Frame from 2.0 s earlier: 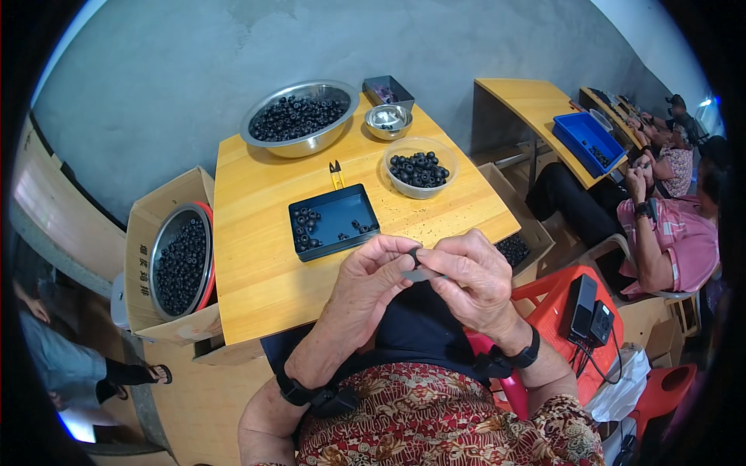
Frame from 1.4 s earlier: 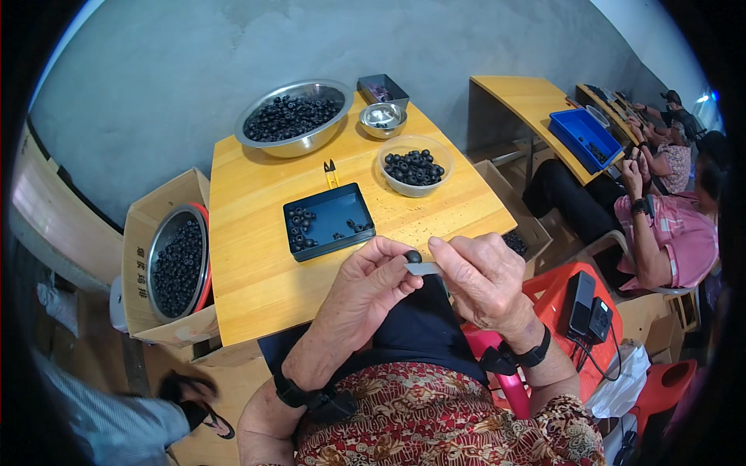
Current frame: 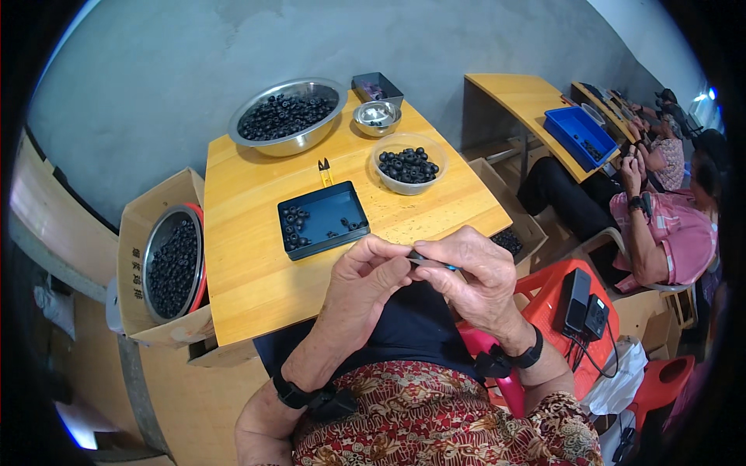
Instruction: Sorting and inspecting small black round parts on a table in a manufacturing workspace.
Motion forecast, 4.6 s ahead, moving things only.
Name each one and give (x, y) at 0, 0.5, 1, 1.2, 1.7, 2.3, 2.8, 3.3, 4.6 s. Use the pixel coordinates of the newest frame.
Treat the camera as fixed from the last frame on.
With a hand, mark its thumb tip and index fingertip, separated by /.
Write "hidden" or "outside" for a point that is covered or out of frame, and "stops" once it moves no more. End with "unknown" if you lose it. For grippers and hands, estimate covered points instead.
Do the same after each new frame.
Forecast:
small knife with blue handle: (438, 264) (445, 259) (445, 254) (446, 262) (442, 267) (447, 259) (442, 258) (443, 255) (423, 285)
right hand: (421, 273)/(423, 247) (420, 270)/(422, 248) (423, 269)/(423, 244) (424, 271)/(423, 248) (422, 276)/(419, 251) (426, 273)/(423, 256) (424, 271)/(420, 256) (423, 272)/(420, 254) (426, 282)/(421, 262)

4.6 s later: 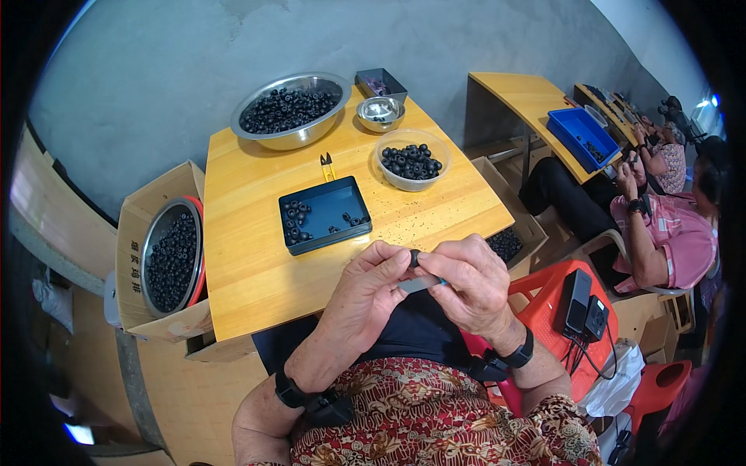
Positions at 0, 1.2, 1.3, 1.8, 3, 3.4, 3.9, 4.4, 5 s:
small knife with blue handle: (427, 282) (443, 163) (450, 170) (437, 193) (430, 259) (428, 272) (442, 254) (438, 261) (447, 262)
black round part: hidden hidden (349, 212) hidden (401, 263) (405, 254) (410, 256) stops
left hand: (402, 255)/(404, 254) (346, 224)/(355, 213) (352, 225)/(360, 215) (338, 195)/(340, 192) (380, 258)/(392, 252) (393, 257)/(398, 246) (399, 261)/(402, 248) (397, 257)/(400, 245) (409, 263)/(406, 250)
right hand: (429, 279)/(426, 259) (432, 164)/(434, 156) (439, 172)/(440, 164) (427, 202)/(425, 193) (408, 278)/(409, 250) (421, 272)/(418, 251) (420, 265)/(420, 249) (423, 269)/(420, 246) (424, 268)/(426, 248)

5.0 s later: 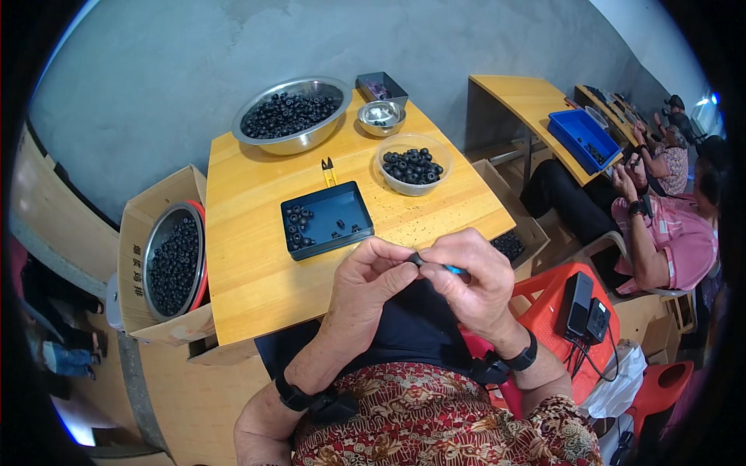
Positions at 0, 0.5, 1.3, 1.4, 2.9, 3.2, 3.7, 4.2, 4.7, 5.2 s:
small knife with blue handle: (449, 268) (447, 246) (426, 265) (426, 265) (443, 285) (438, 284) (429, 232) (440, 165) (459, 200) (454, 218)
black round part: (416, 260) (417, 262) (416, 257) (416, 256) (420, 257) (420, 257) (407, 227) hidden hidden hidden
left hand: (410, 269)/(408, 256) (414, 273)/(408, 258) (409, 268)/(400, 259) (410, 268)/(399, 261) (406, 264)/(408, 255) (405, 264)/(406, 255) (387, 234)/(394, 222) (303, 228)/(306, 210) (313, 213)/(317, 200) (345, 214)/(345, 207)
right hand: (426, 274)/(428, 255) (430, 260)/(427, 254) (435, 271)/(443, 256) (435, 270)/(443, 255) (433, 278)/(434, 255) (431, 277)/(434, 251) (412, 235)/(417, 210) (427, 163)/(430, 152) (447, 201)/(444, 193) (441, 222)/(436, 212)

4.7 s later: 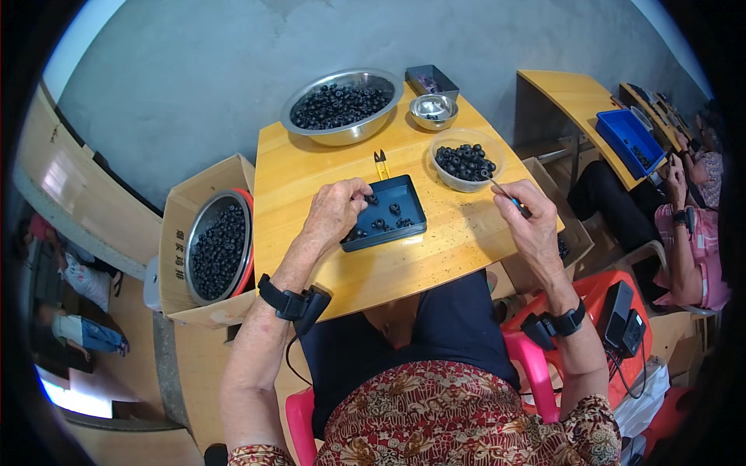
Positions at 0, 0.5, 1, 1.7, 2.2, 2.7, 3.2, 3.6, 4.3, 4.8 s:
small knife with blue handle: (511, 199) (505, 217) (465, 249) (467, 283) (459, 288) (461, 285) (471, 263) (482, 290) (483, 309) (488, 277)
black round part: hidden hidden hidden (448, 260) (450, 271) (455, 272) (474, 289) (466, 276) (485, 271) (480, 267)
left hand: (364, 205)/(368, 192) (396, 208)/(396, 201) (440, 244)/(443, 236) (440, 268)/(443, 253) (440, 271)/(444, 259) (442, 281)/(448, 267) (458, 291)/(461, 281) (454, 287)/(459, 269) (471, 270)/(484, 263) (462, 271)/(473, 263)
right hand: (499, 200)/(497, 191) (493, 221)/(489, 210) (454, 262)/(454, 238) (464, 283)/(459, 259) (462, 286)/(459, 258) (475, 291)/(482, 274) (488, 274)/(494, 258) (480, 295)/(491, 266) (489, 300)/(491, 278) (493, 287)/(501, 258)

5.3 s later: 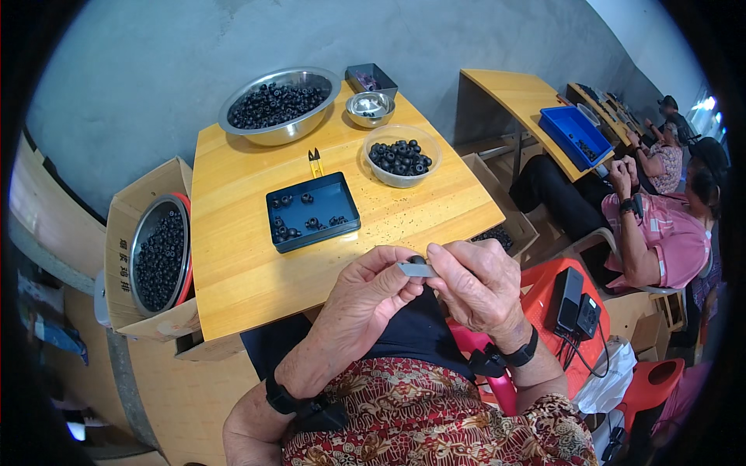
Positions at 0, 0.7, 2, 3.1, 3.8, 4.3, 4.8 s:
small knife with blue handle: (420, 270) hidden (423, 150) (413, 247) (412, 274) (413, 285) (416, 255)
left hand: (398, 268)/(410, 259) (396, 262)/(401, 255) (323, 208)/(322, 195) (382, 243)/(387, 233) (392, 250)/(402, 238) stops
right hand: (429, 280)/(433, 251) (450, 232)/(457, 208) (412, 151)/(417, 141) (396, 263)/(396, 231) (416, 271)/(409, 240) (420, 274)/(415, 249) (421, 263)/(429, 240)

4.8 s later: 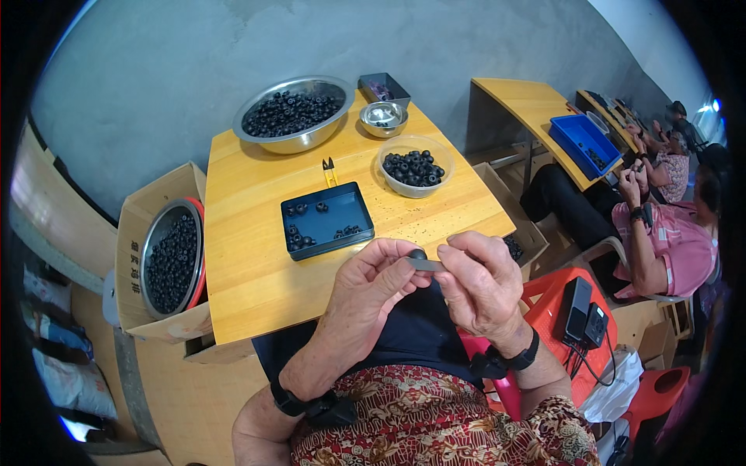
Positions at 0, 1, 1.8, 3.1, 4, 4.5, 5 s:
small knife with blue handle: (429, 266) (416, 233) (417, 293) (436, 264) (420, 266) (419, 260) (431, 234)
black round part: (417, 256) (433, 289) (414, 261) (414, 258) (414, 256) (414, 258) (434, 289)
left hand: (405, 261)/(413, 248) (421, 291)/(423, 282) (402, 264)/(410, 254) (398, 261)/(406, 251) (397, 262)/(404, 255) (399, 262)/(401, 249) (415, 282)/(424, 277)
right hand: (434, 273)/(442, 251) (438, 253)/(436, 231) (426, 285)/(422, 258) (421, 276)/(422, 248) (439, 274)/(438, 252) (437, 271)/(436, 249) (446, 248)/(443, 227)

